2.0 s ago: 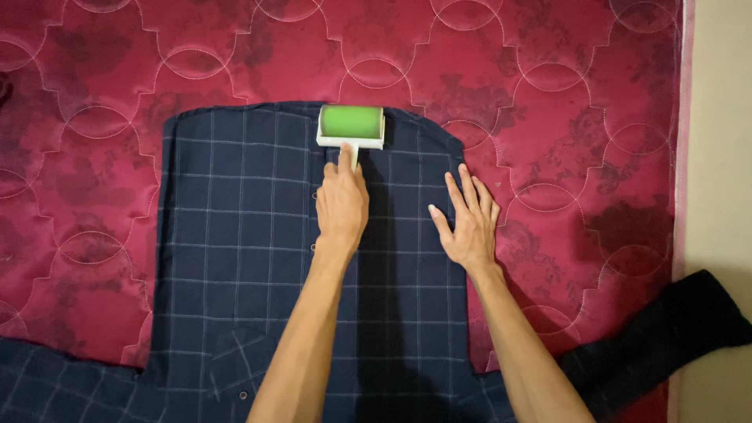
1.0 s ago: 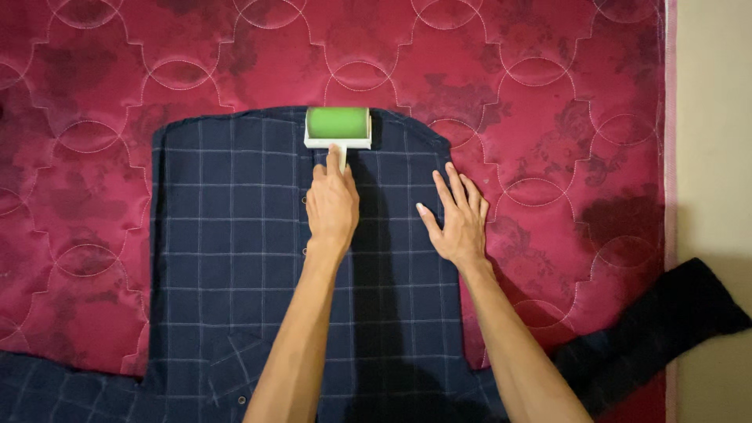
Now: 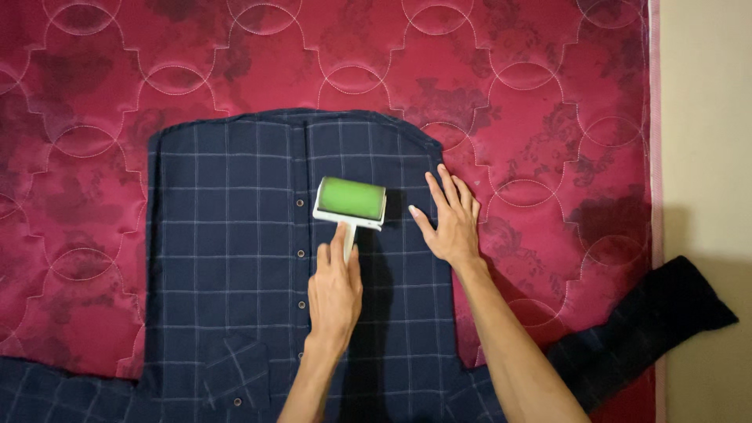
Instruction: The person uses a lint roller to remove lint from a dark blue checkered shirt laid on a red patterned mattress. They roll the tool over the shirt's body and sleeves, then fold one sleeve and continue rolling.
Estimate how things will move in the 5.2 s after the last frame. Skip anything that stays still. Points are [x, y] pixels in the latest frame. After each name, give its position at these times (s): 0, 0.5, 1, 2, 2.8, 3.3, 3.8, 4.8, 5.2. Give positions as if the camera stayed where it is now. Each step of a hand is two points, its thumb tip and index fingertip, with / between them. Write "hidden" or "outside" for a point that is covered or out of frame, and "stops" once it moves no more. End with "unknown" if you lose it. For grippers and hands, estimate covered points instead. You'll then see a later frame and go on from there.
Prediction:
green lint roller with white handle: [350, 208] [354, 163] [356, 146] [350, 152] [373, 239] [381, 207] [386, 173] [389, 134] [389, 128]
left hand: [354, 251]/[340, 222] [363, 202]/[349, 175] [362, 184]/[348, 158] [351, 194]/[342, 166] [370, 278]/[360, 251] [385, 247]/[372, 219] [391, 213]/[377, 185] [389, 172]/[379, 144] [390, 165]/[380, 138]
right hand: [413, 210]/[430, 173] [413, 213]/[430, 175] [412, 213]/[431, 175] [420, 229]/[436, 189] [426, 244]/[445, 205] [427, 246]/[441, 210] [426, 245]/[440, 209] [422, 246]/[437, 208] [419, 246]/[436, 207]

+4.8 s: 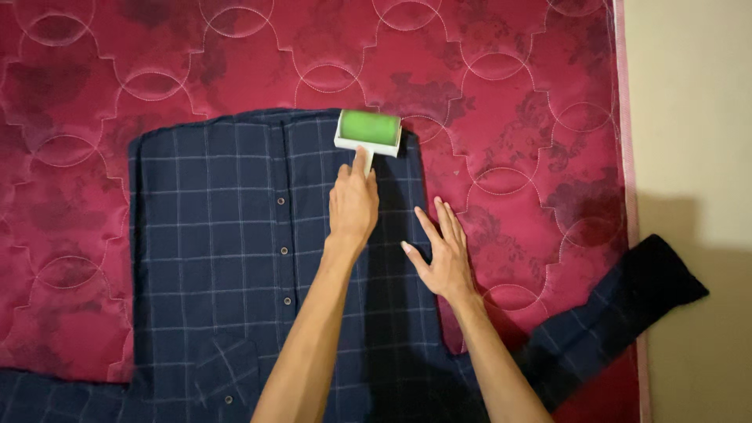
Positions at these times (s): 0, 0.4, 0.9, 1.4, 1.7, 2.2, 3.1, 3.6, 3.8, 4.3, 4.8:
green lint roller with white handle: [368, 136] [367, 130] [365, 165] [385, 295] [392, 314] [412, 264] [422, 223] [397, 216] [407, 188] [409, 185] [417, 166]
left hand: [370, 173]/[359, 147] [371, 167]/[360, 141] [365, 207]/[355, 177] [379, 341]/[370, 306] [385, 357]/[378, 325] [407, 303]/[400, 273] [414, 263]/[408, 234] [393, 256]/[386, 227] [403, 225]/[396, 197] [403, 221]/[397, 193] [409, 202]/[404, 174]
right hand: [405, 245]/[419, 207] [403, 245]/[418, 206] [420, 243]/[421, 217] [431, 310]/[454, 276] [434, 312]/[456, 277] [435, 316]/[458, 281] [432, 304]/[455, 276] [416, 271]/[436, 245] stops

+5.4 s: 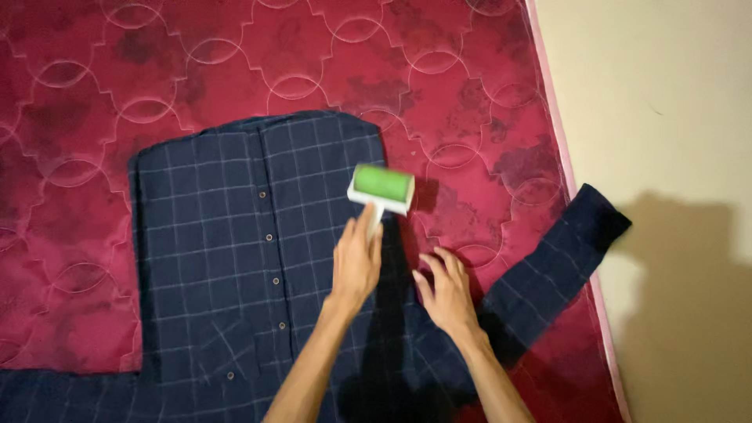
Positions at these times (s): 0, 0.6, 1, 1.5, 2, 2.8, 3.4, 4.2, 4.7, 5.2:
green lint roller with white handle: [381, 193] [389, 310] [410, 288] [411, 327] [434, 422] [441, 382] [440, 406] [466, 387] [464, 376] [465, 357]
left hand: [377, 226]/[369, 200] [382, 344]/[375, 313] [402, 321]/[395, 293] [402, 369]/[393, 337] outside/[412, 422] outside/[424, 379] outside/[427, 403] outside/[403, 407] outside/[400, 396] outside/[402, 400]
right hand: [416, 274]/[423, 254] [440, 319]/[448, 310] [465, 344]/[489, 320] [494, 388]/[534, 366] [487, 400]/[524, 375] outside/[494, 402] outside/[457, 398] [447, 416]/[468, 389] [458, 417]/[466, 381] [454, 401]/[464, 362]

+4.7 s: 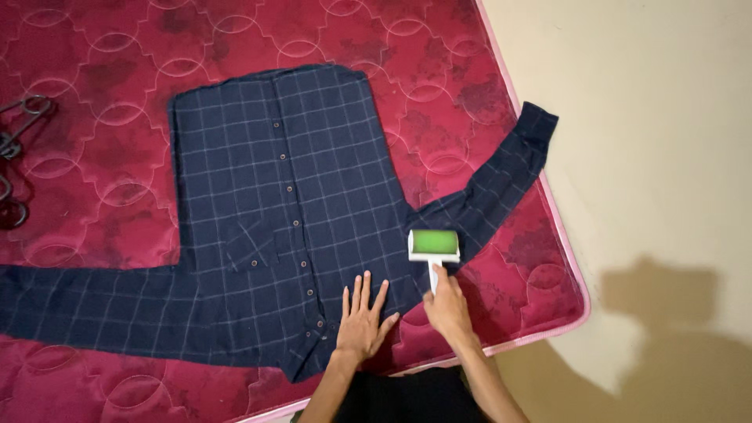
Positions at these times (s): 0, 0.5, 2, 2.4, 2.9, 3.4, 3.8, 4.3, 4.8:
green lint roller with white handle: [434, 250] [435, 234] [384, 230] stops
left hand: [397, 316]/[383, 281] [398, 318]/[385, 283] [369, 257]/[361, 244] [440, 221]/[430, 202] [452, 216]/[440, 203] [442, 211]/[431, 212] [425, 205]/[415, 209] [414, 204]/[402, 209] [410, 206]/[397, 207]
right hand: [431, 293]/[437, 265] [427, 279]/[434, 250] [442, 272]/[449, 258] [507, 210]/[518, 200] [534, 141]/[570, 113] [543, 131]/[555, 124] [520, 114]/[529, 107] [507, 118]/[521, 96] [490, 142]/[503, 121]

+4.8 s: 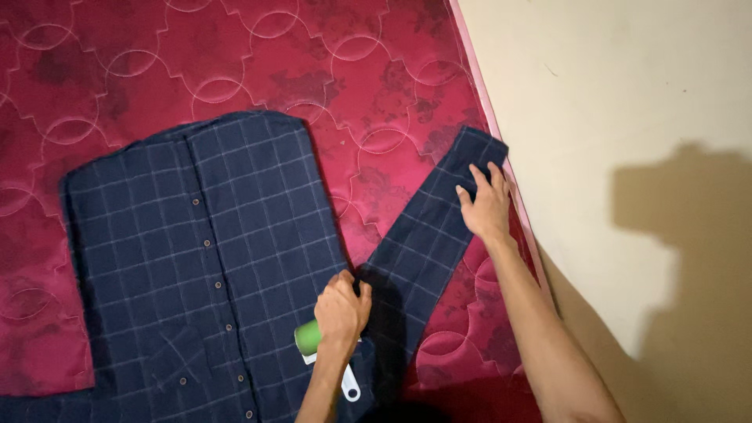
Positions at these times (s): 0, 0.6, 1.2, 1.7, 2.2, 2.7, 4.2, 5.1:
green lint roller with white handle: [310, 344] [310, 344] [310, 344] [310, 344] [346, 356] [344, 345] [432, 255] [489, 175]
dark blue checkered shirt: [217, 284] [216, 287] [217, 284] [223, 287] [238, 284] stops
left hand: [366, 282]/[352, 282] [368, 277]/[364, 273] [369, 275]/[363, 272] [365, 290]/[357, 275] [338, 357]/[309, 346] [372, 380]/[326, 363] [424, 277]/[410, 261] [477, 200]/[465, 187]
right hand: [460, 190]/[473, 164] [456, 232]/[471, 242] [461, 262]/[472, 258] [457, 267]/[475, 259] [421, 316]/[450, 298] [421, 334]/[440, 322] [487, 241]/[497, 238] [500, 238]/[517, 221]

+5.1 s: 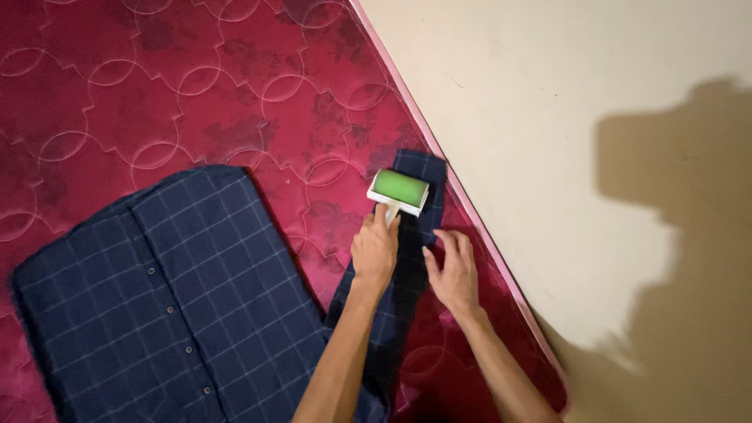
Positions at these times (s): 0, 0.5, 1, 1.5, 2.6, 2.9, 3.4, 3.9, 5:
green lint roller with white handle: [397, 195] [407, 172] [405, 165] [390, 214] [382, 226] [376, 243] [368, 258] [356, 289] [339, 307]
left hand: [397, 219]/[384, 209] [409, 194]/[394, 182] [406, 188]/[392, 178] [388, 239]/[377, 224] [379, 252]/[368, 238] [374, 271]/[364, 257] [365, 286]/[354, 271] [353, 320]/[342, 306] [337, 336]/[325, 320]
right hand: [425, 251]/[437, 232] [425, 249]/[434, 233] [424, 249]/[431, 233] [424, 249]/[433, 234] [408, 284]/[415, 253] [394, 319]/[402, 280] [372, 367]/[377, 324] [372, 371]/[378, 327] [378, 371]/[383, 331]

